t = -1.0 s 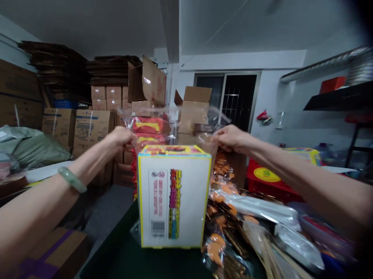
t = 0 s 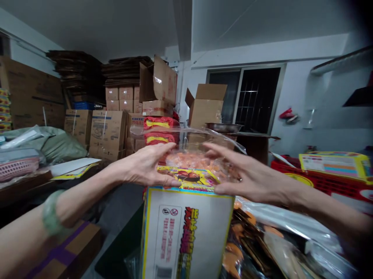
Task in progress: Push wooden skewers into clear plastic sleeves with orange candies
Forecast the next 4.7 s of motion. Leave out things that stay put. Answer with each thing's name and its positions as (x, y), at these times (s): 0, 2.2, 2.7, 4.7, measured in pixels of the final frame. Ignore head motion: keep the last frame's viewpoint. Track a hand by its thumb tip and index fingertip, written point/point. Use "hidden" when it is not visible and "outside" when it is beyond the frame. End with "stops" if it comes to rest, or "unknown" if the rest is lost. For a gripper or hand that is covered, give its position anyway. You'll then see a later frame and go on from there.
white and yellow printed box in clear plastic wrap: (186, 229) (184, 219) (179, 206) (179, 206)
left hand: (175, 185)/(177, 159) (176, 247)/(191, 226) outside/(176, 262) (129, 269)/(143, 263)
right hand: (223, 183)/(210, 155) outside outside unknown

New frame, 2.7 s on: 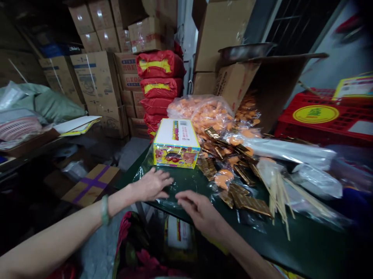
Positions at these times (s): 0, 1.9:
left hand: (167, 196)/(172, 182) (133, 188)/(144, 183)

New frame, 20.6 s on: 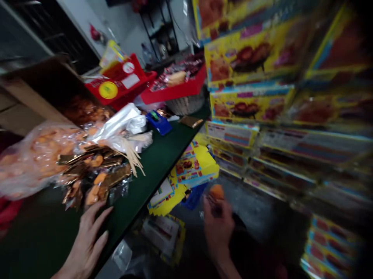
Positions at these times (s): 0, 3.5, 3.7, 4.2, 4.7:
clear bag of wooden skewers: (131, 145) (118, 146) (124, 145) (106, 143) (116, 143)
bunch of loose wooden skewers: (133, 157) (121, 164) (131, 157) (117, 144) (122, 144)
pile of gold packets and orange candies: (96, 174) (67, 183) (68, 182) (56, 185) (63, 188)
left hand: (105, 229)/(113, 209) (106, 174)/(110, 166) (101, 166)/(106, 161) (98, 169)/(100, 169) (116, 140)/(118, 143)
right hand: (206, 199)/(208, 203) (124, 164)/(125, 153) (132, 160)/(130, 150) (116, 148)/(118, 144) (123, 148)/(125, 143)

